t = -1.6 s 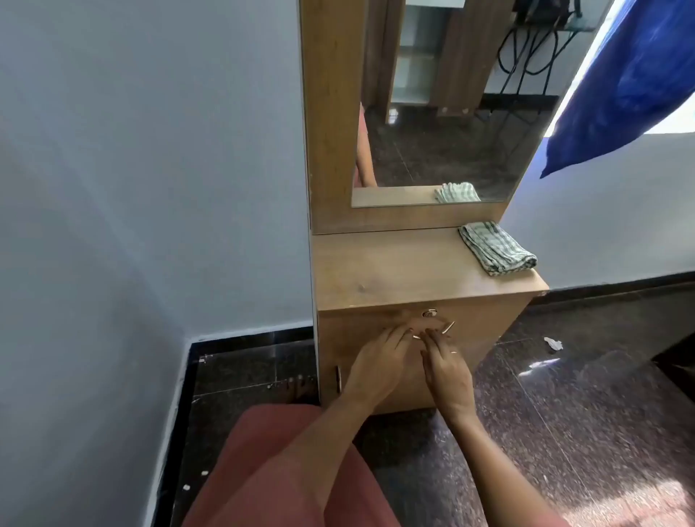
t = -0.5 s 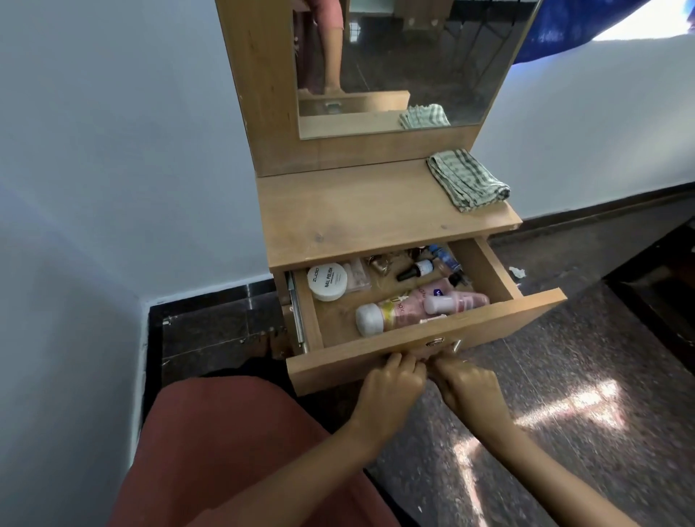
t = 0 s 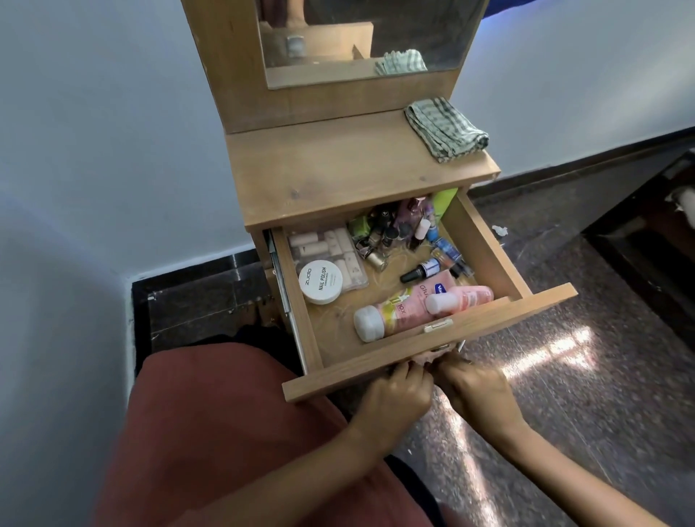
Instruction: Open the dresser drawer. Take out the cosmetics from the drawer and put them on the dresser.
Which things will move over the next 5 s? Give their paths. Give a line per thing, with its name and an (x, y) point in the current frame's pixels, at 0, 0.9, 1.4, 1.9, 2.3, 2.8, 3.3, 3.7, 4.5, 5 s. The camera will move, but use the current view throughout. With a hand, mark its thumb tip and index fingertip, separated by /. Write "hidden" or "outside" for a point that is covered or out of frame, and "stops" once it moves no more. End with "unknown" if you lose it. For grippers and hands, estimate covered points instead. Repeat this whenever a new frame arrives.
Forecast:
pink lotion tube: (404, 309) (404, 309) (415, 316) (413, 313) (406, 303) (376, 195) (351, 136) (345, 125) stops
small pink bottle with white cap: (459, 299) (459, 299) (461, 309) (459, 306) (452, 294) (426, 168) (378, 116) (375, 106) stops
left hand: (415, 381)/(413, 402) (453, 369)/(454, 372) (392, 339)/(378, 318) (396, 338)/(377, 312) (389, 315)/(378, 294) (353, 199)/(331, 183) (331, 124)/(314, 126) (319, 109)/(300, 108) (320, 121)/(294, 103) (316, 123)/(296, 97)
right hand: (433, 371)/(440, 376) (462, 338)/(458, 342) (462, 312)/(443, 299) (462, 307)/(442, 296) (449, 310)/(432, 284) (420, 185)/(408, 167) (384, 129)/(370, 104) (388, 120)/(377, 90) (394, 117)/(379, 87) (403, 123)/(397, 88)

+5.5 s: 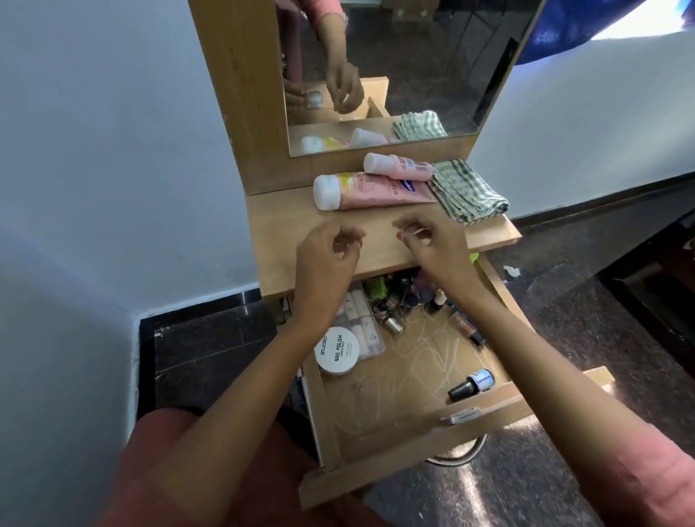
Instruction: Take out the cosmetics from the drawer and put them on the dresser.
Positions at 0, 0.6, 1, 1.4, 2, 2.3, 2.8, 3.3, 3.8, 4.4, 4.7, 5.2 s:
clear plastic box of false nails: (356, 324) (344, 320) (345, 319) (344, 317) (352, 328) (362, 340) (375, 347) (326, 278) (285, 240) (282, 228) stops
round white-lidded jar: (338, 350) (348, 346) (354, 343) (355, 338) (357, 348) (361, 355) (375, 359) (325, 285) (277, 248) (274, 234) (269, 232) (267, 198)
left hand: (356, 239)/(365, 229) (336, 415)/(336, 362) (337, 358)/(342, 323) (329, 392)/(329, 349) (374, 351)/(355, 303) (358, 356)/(332, 310) (361, 364)/(341, 332) (309, 293)/(303, 276) (261, 252)/(256, 248) (255, 228)/(240, 218) (277, 252)/(244, 214) (275, 216)/(245, 185)
right hand: (402, 233)/(394, 224) (374, 349)/(378, 348) (367, 349)/(373, 342) (364, 337)/(372, 340) (378, 351)/(381, 358) (396, 360)/(397, 367) (414, 364)/(410, 369) (371, 290)/(362, 282) (320, 245)/(326, 238) (317, 236)/(328, 223) (288, 247)/(295, 208) (288, 209)/(289, 185)

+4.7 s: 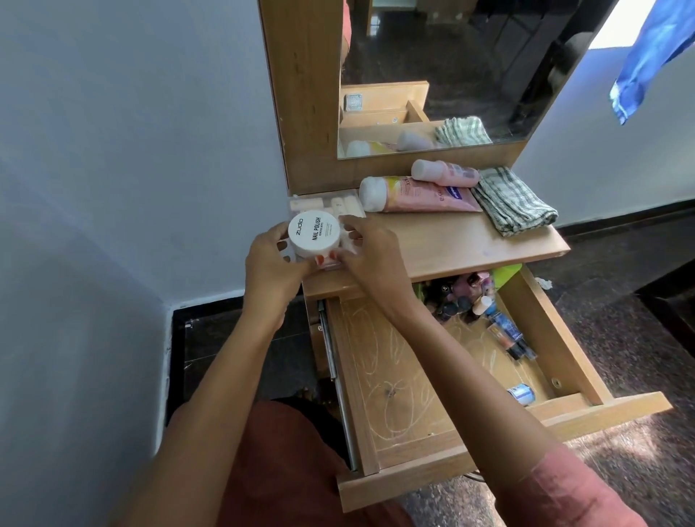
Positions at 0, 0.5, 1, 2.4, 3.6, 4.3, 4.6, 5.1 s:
round white-lidded jar: (314, 233) (311, 199) stops
nail polish with silver cap: hidden hidden hidden (434, 337) (419, 258) (383, 215) (386, 211) (387, 211)
black nail polish with pale blue label: (520, 394) (520, 394) (520, 394) (512, 402) (481, 270) (410, 218) (405, 215) (403, 214)
left hand: (323, 253)/(292, 214) (320, 217)/(293, 185) (320, 235)/(301, 197) (432, 328)/(436, 324) (431, 261)/(426, 234) (386, 221)/(379, 206) (381, 224)/(380, 204) (369, 222)/(373, 199)
right hand: (333, 249)/(342, 210) (334, 211)/(335, 187) (355, 236)/(352, 220) (526, 388)/(489, 395) (463, 273)/(455, 246) (406, 229)/(402, 202) (402, 222)/(406, 197) (410, 228)/(416, 201)

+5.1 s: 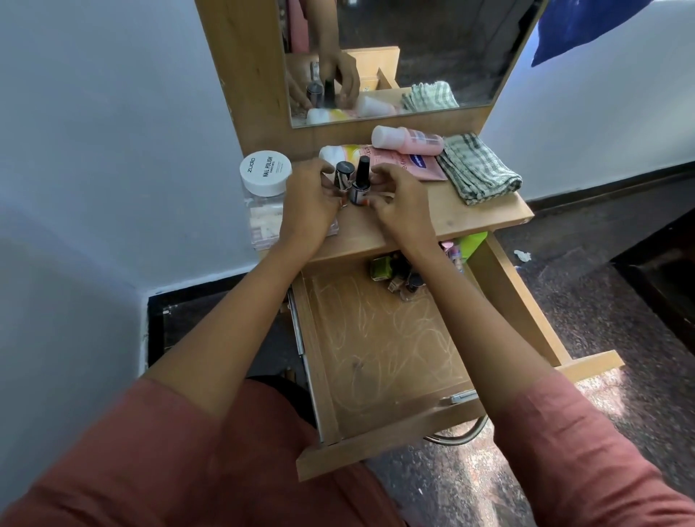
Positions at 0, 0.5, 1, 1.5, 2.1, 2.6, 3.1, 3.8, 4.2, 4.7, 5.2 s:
pinkish nail polish with dark grey cap: (412, 286) (412, 286) (412, 286) (412, 286) (408, 284) (411, 288) (418, 270) (356, 199) (346, 191) (346, 191) (347, 198)
clear nail polish with black cap: (429, 278) (429, 278) (429, 278) (421, 280) (423, 279) (428, 281) (445, 269) (375, 205) (362, 198) (362, 199) (370, 200)
left hand: (326, 193)/(330, 169) (361, 226)/(366, 210) (382, 282)/(393, 249) (397, 280)/(409, 257) (414, 292)/(405, 275) (414, 293)/(408, 278) (415, 277)/(414, 249) (367, 201)/(360, 182) (353, 194)/(340, 173) (353, 199)/(340, 177) (367, 229)/(366, 214)
right hand: (371, 198)/(376, 170) (404, 225)/(398, 216) (432, 282)/(428, 266) (425, 285)/(417, 270) (430, 280)/(424, 275) (425, 279)/(420, 269) (455, 259)/(443, 239) (373, 195)/(375, 174) (361, 191)/(367, 167) (366, 198)/(372, 168) (410, 236)/(404, 225)

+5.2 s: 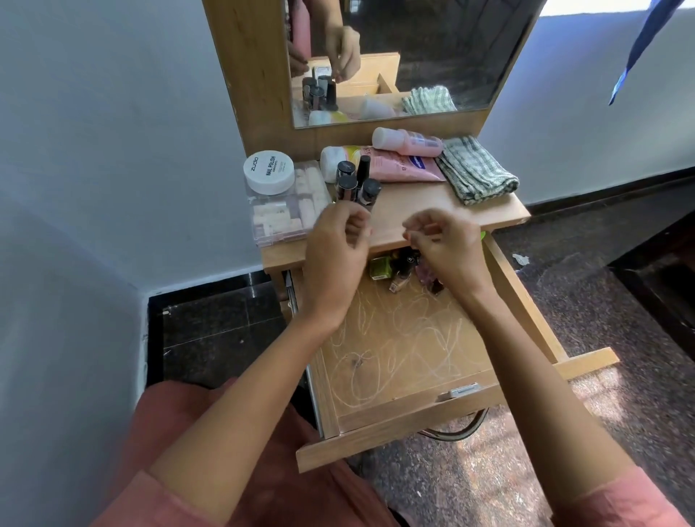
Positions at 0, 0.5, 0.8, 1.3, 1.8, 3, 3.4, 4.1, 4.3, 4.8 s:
green nail polish with black cap: (380, 267) (396, 265) (398, 265) (392, 267) (396, 274) (354, 216) (358, 215) (365, 212) stops
beige nail polish with black cap: (401, 277) (401, 277) (413, 268) (406, 276) (418, 279) (371, 213) stops
left hand: (367, 227)/(366, 212) (393, 279)/(394, 257) (397, 275)/(405, 256) (390, 269)/(400, 263) (394, 271)/(393, 239) (353, 207)/(348, 177) (361, 216)/(359, 192) (408, 283)/(417, 269) (434, 285)/(438, 267) (445, 303)/(451, 298)
right hand: (409, 235)/(403, 224) (429, 269)/(422, 258) (412, 273)/(415, 265) (402, 268)/(404, 261) (419, 259)/(415, 240) (370, 203)/(374, 174) (416, 221)/(412, 206) (462, 276)/(454, 264) (490, 286)/(472, 270) (478, 302)/(484, 299)

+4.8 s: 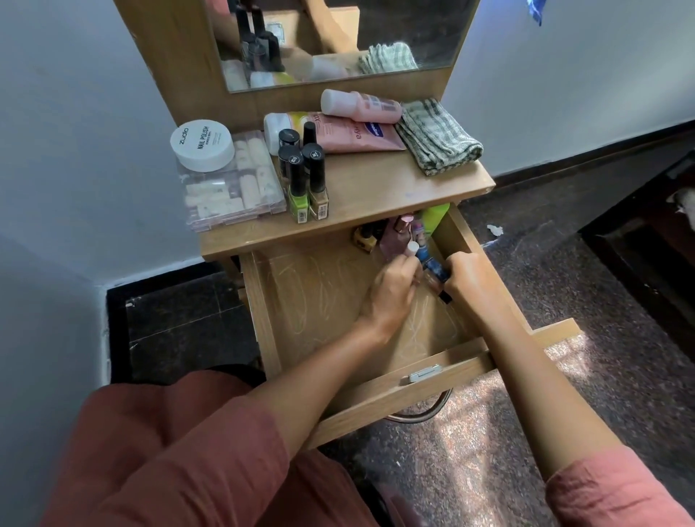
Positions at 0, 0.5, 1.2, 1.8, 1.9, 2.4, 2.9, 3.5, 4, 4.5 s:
peach cosmetic bottle with black cap: (437, 287) (433, 298) (434, 290) (391, 149) (367, 149) (334, 128) (330, 136) stops
blue spray bottle with black nozzle: (439, 272) (437, 277) (454, 276) (420, 157) (392, 145) (342, 140) (338, 137) (342, 133) stops
left hand: (410, 282)/(416, 276) (429, 309)/(426, 285) (429, 278)/(425, 278) (399, 135)/(405, 102) (381, 124)/(384, 102) (336, 118)/(344, 91) (331, 117)/(340, 85) (398, 166)/(412, 156) (406, 254)/(409, 239) (414, 250)/(411, 232)
right hand: (444, 279)/(451, 275) (432, 294)/(437, 283) (448, 276)/(455, 276) (425, 147)/(420, 143) (402, 139)/(398, 134) (357, 127)/(347, 124) (346, 128)/(344, 120) (419, 178)/(416, 166) (428, 248)/(433, 247) (422, 244)/(429, 247)

